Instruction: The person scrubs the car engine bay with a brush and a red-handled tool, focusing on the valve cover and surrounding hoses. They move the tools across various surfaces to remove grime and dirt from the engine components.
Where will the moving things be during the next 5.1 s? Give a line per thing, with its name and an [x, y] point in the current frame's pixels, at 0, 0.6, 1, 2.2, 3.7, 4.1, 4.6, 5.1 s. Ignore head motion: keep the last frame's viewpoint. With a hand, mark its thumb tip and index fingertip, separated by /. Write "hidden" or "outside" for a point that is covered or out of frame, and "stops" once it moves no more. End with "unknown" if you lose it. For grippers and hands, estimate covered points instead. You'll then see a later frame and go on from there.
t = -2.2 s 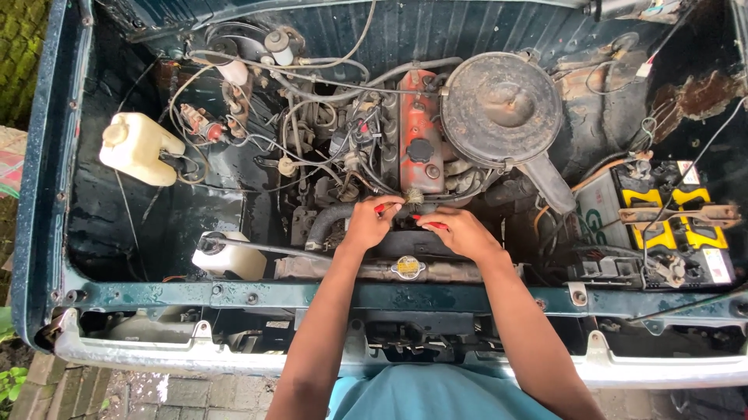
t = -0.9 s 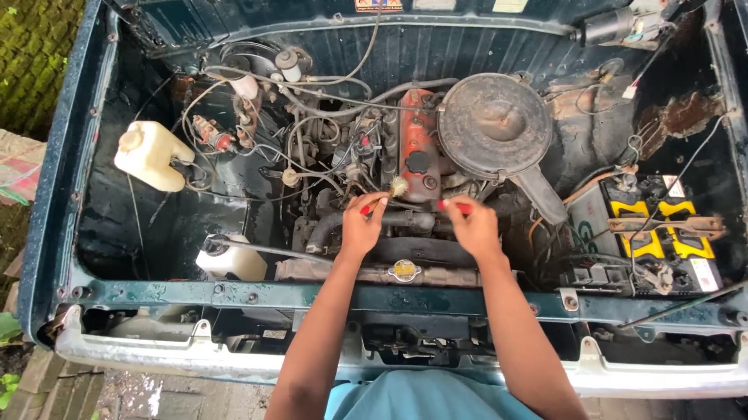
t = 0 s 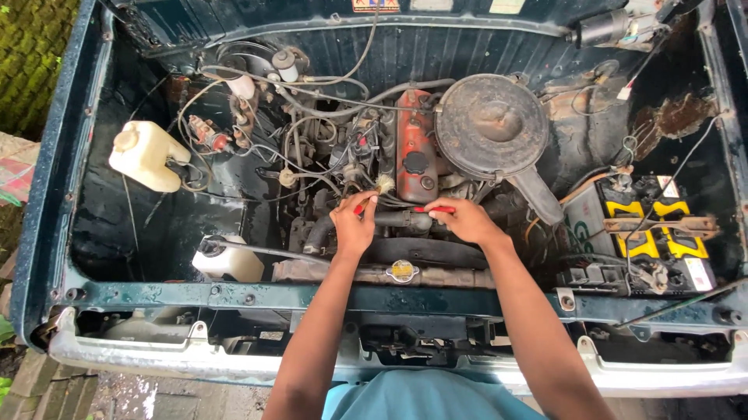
wooden brush with red tip and pale bristles: [373, 196] [375, 196] [377, 199] [386, 202] [370, 254] [374, 254] stops
red plastic-handled brush: [435, 210] [448, 210] [452, 209] [441, 224] [533, 259] [451, 246] [430, 262] [423, 265]
left hand: [375, 198]/[377, 195] [378, 199]/[380, 197] [378, 200]/[382, 196] [386, 200]/[392, 201] [372, 255]/[374, 253] [378, 256]/[380, 253] [390, 267]/[387, 269] [386, 270]/[384, 275]
right hand: [433, 214]/[427, 210] [443, 213]/[439, 211] [448, 208]/[443, 210] [437, 220]/[434, 230] [526, 244]/[522, 265] [444, 237]/[446, 254] [421, 278]/[413, 258] [412, 274]/[416, 272]

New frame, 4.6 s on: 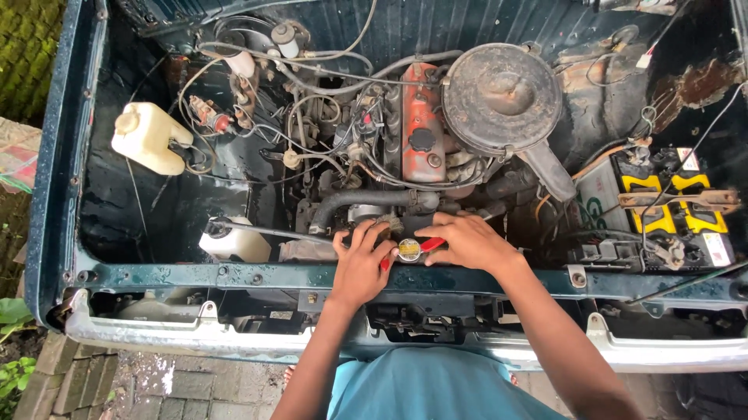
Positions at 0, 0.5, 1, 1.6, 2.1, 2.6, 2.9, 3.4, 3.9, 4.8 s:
wooden brush with red tip and pale bristles: [383, 243] [379, 240] [380, 241] [400, 268] [364, 239] [348, 224] [352, 226] [355, 202] [358, 204] [363, 211]
red plastic-handled brush: [435, 243] [428, 246] [429, 242] [383, 229] [420, 246] [416, 250] [409, 251] [462, 190] [444, 206] [430, 203]
left hand: [395, 248]/[391, 250] [390, 251]/[388, 256] [391, 251]/[392, 256] [414, 276]/[410, 277] [379, 248]/[381, 250] [359, 226]/[364, 236] [364, 227]/[367, 236] [354, 204]/[365, 195] [344, 196]/[357, 200] [369, 206]/[365, 212]
right hand: [426, 258]/[417, 239] [417, 254]/[421, 253] [422, 253]/[427, 251] [385, 227]/[377, 233] [419, 264]/[405, 246] [402, 261]/[414, 241] [397, 258]/[417, 244] [444, 189]/[443, 194] [431, 194]/[430, 212] [418, 197]/[420, 219]

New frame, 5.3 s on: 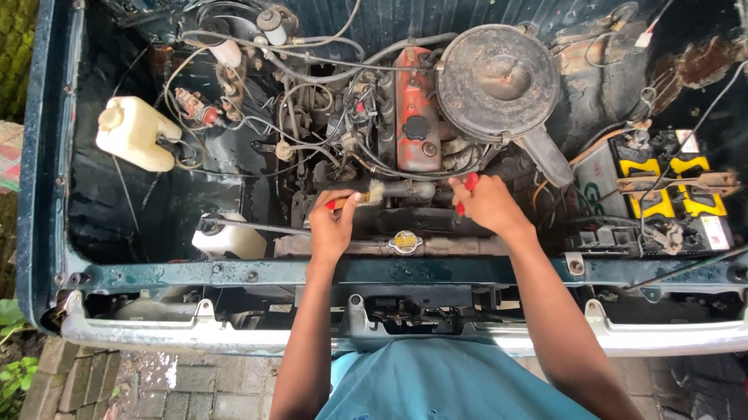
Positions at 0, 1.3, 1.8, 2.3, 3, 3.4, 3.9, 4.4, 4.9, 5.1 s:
wooden brush with red tip and pale bristles: [353, 199] [358, 204] [362, 205] [359, 200] [358, 197] [387, 151] [384, 154] [389, 119] [384, 107] [386, 116]
red plastic-handled brush: [466, 192] [388, 201] [450, 191] [431, 191] [428, 182] [433, 167] [448, 156] [419, 170] [417, 159] [400, 174]
left hand: [357, 195]/[354, 195] [357, 195]/[357, 198] [364, 198]/[364, 199] [362, 198]/[365, 195] [358, 194]/[363, 191] [388, 156]/[392, 151] [385, 155]/[390, 149] [390, 120]/[396, 119] [385, 113]/[388, 111] [388, 117]/[390, 116]
right hand: [449, 186]/[449, 210] [374, 193]/[375, 211] [434, 179]/[433, 203] [418, 181]/[414, 205] [416, 175]/[421, 192] [419, 167]/[416, 163] [438, 166]/[452, 183] [406, 170]/[414, 184] [399, 167]/[405, 177] [390, 171]/[388, 182]

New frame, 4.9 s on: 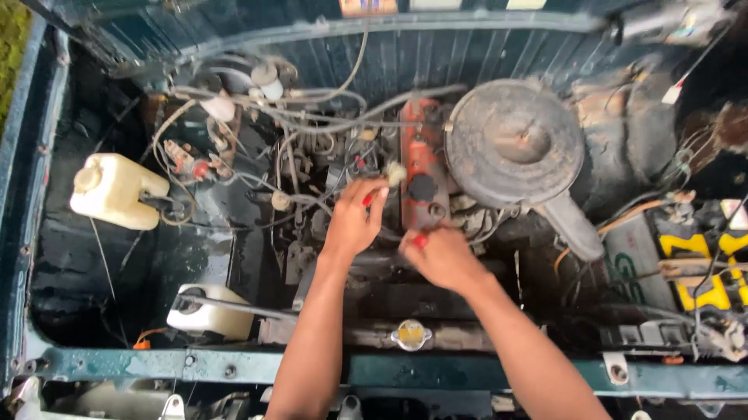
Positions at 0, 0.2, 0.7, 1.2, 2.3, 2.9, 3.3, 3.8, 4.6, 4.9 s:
wooden brush with red tip and pale bristles: [382, 187] [384, 194] [377, 195] [372, 194] [389, 208] [365, 196] [370, 197] [367, 198] [369, 203] [369, 206]
red plastic-handled brush: [420, 241] [401, 261] [397, 252] [405, 245] [415, 248] [407, 247] [388, 260] [396, 260] [420, 253] [419, 254]
left hand: [382, 194]/[386, 189] [386, 196]/[389, 194] [374, 188]/[383, 195] [367, 187]/[379, 197] [391, 201]/[389, 205] [361, 187]/[369, 195] [365, 188]/[370, 194] [362, 188]/[369, 195] [368, 191]/[371, 204] [369, 192]/[371, 208]
right hand: [400, 253]/[406, 261] [389, 258]/[387, 268] [380, 247]/[397, 267] [389, 244]/[400, 258] [398, 246]/[404, 257] [390, 246]/[386, 253] [376, 260]/[370, 271] [382, 255]/[386, 269] [411, 250]/[424, 263] [407, 261]/[423, 270]

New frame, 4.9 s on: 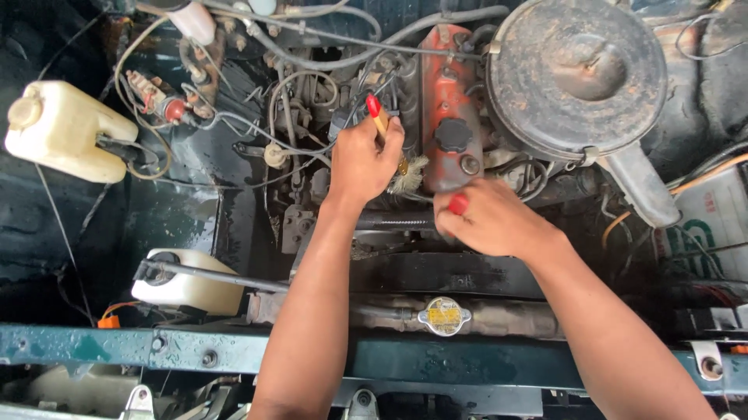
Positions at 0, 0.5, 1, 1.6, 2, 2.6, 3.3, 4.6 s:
red plastic-handled brush: [457, 207] [447, 214] [424, 227] [448, 238] [450, 241] [439, 233] [433, 239] [494, 194]
right hand: [440, 214]/[461, 226] [436, 212]/[448, 226] [408, 227]/[417, 240] [441, 240]/[423, 250] [444, 250]/[435, 264] [432, 237]/[415, 245] [438, 244]/[415, 257] [479, 203]/[477, 223]

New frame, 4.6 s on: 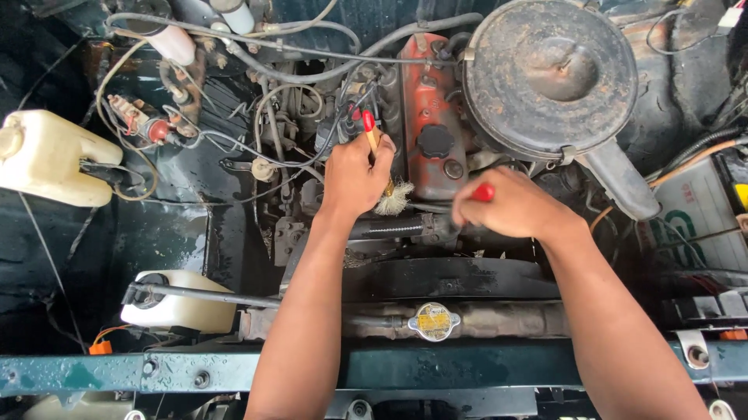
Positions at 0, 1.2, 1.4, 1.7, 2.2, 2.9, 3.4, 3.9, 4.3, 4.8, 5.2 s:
wooden brush with red tip and pale bristles: [380, 160] [382, 149] [383, 148] [384, 148] [391, 169] [399, 199] [415, 212] [408, 204] [412, 209] [418, 214] [398, 211]
red plastic-handled brush: [477, 198] [455, 186] [464, 185] [455, 176] [475, 166] [467, 165] [466, 166] [462, 164] [458, 171] stops
left hand: [382, 138]/[382, 162] [384, 136]/[384, 143] [383, 137]/[382, 149] [389, 137]/[383, 156] [398, 152]/[391, 172] [410, 204]/[403, 211] [426, 216]/[420, 220] [417, 210]/[404, 213] [421, 205]/[413, 220] [431, 220]/[419, 228] [409, 214]/[398, 223]
right hand: [463, 208]/[463, 227] [436, 190]/[428, 199] [450, 194]/[456, 214] [444, 177]/[443, 200] [462, 170]/[470, 184] [453, 169]/[465, 176] [449, 170]/[464, 177] [442, 172]/[460, 179] [440, 174]/[458, 183] stops

